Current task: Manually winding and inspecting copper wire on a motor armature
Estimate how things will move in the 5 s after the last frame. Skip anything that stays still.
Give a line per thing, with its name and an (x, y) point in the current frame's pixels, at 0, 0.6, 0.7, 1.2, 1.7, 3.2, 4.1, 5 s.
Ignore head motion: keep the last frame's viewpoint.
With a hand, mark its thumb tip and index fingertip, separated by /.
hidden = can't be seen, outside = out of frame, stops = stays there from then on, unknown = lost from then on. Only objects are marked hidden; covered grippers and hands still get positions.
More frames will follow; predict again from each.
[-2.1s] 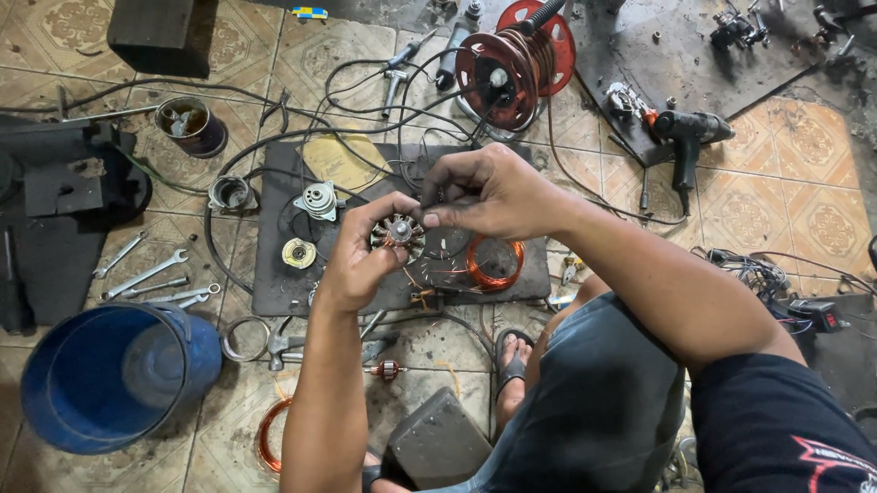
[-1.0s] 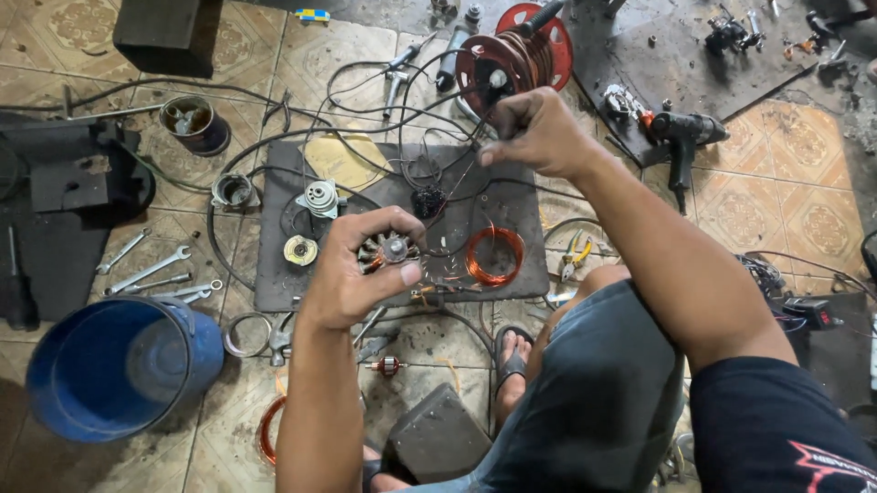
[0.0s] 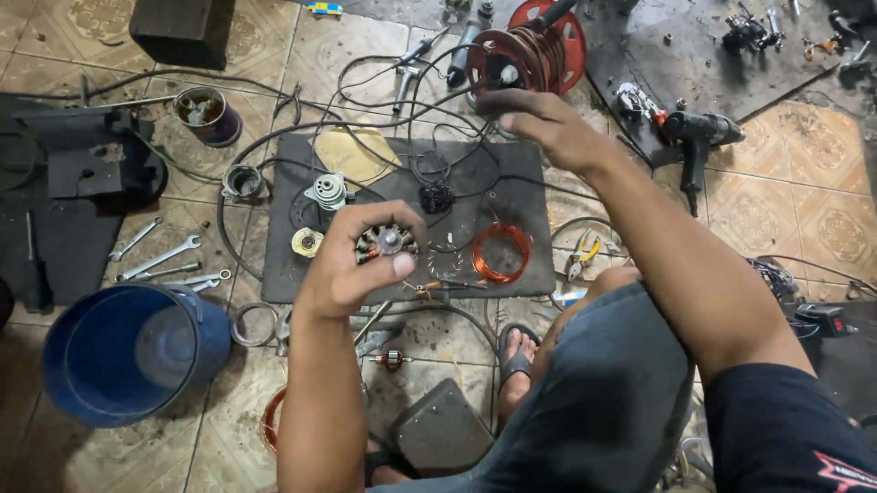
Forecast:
motor armature with copper windings: (386, 245) (396, 222) (398, 222) (406, 211) (406, 201) stops
left hand: (414, 261)/(427, 244) (424, 242)/(424, 207) (435, 250)/(426, 205) (442, 226)/(427, 194) (410, 199)/(421, 179) (401, 207)/(426, 187) (400, 208)/(425, 189) (397, 212)/(413, 193)
right hand: (494, 123)/(476, 108) (424, 211)/(427, 202) (424, 214)/(434, 207) (432, 201)/(438, 199) (430, 196)/(435, 197) (426, 201)/(436, 207) stops

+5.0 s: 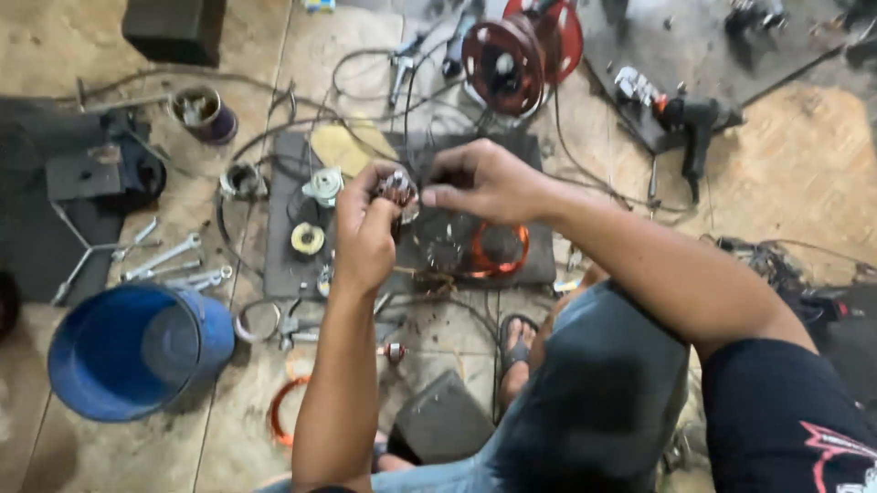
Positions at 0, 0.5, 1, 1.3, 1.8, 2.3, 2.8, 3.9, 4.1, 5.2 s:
motor armature with copper windings: (397, 196) (402, 204) (405, 205) (403, 205) (399, 208) (393, 203) (387, 208) (415, 227) (413, 228) (405, 235)
left hand: (393, 210)/(409, 190) (422, 220)/(421, 187) (440, 217)/(425, 192) (434, 205)/(424, 195) (427, 203)/(420, 195) (414, 204)/(413, 196) (408, 207)/(410, 193) (457, 236)/(427, 187) (453, 236)/(428, 187) (447, 230)/(417, 194)
right hand: (421, 203)/(426, 205) (420, 202)/(420, 198) (423, 200)/(424, 198) (421, 204)/(424, 199) (421, 206)/(422, 198) (616, 159)/(577, 177) (415, 200)/(407, 183) (446, 214)/(462, 203) (444, 223)/(460, 214) (441, 210)/(470, 208)

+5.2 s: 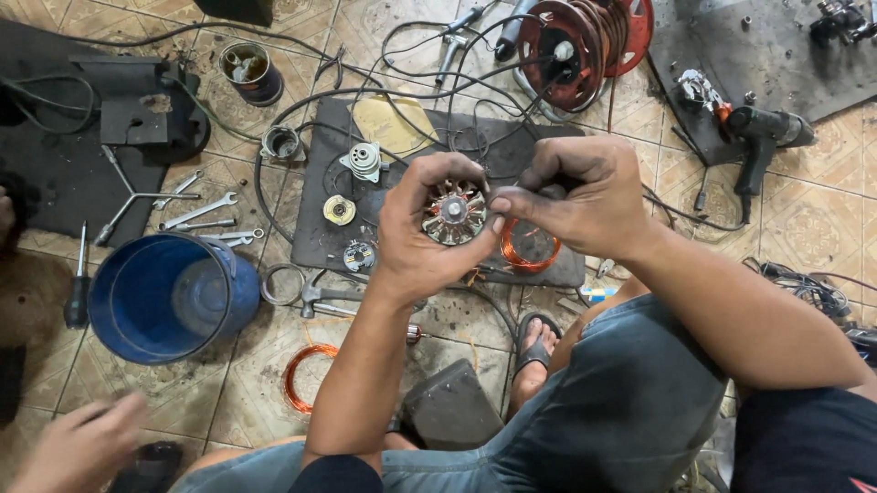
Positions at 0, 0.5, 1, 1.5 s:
motor armature with copper windings: (454, 212) (435, 210) (424, 196) (465, 158)
left hand: (497, 213)/(473, 171) (490, 204)/(454, 170) (463, 181)/(431, 165) (474, 187)/(452, 124)
right hand: (491, 191)/(521, 193) (485, 191)/(496, 177) (470, 208)/(464, 200) (494, 177)/(494, 164)

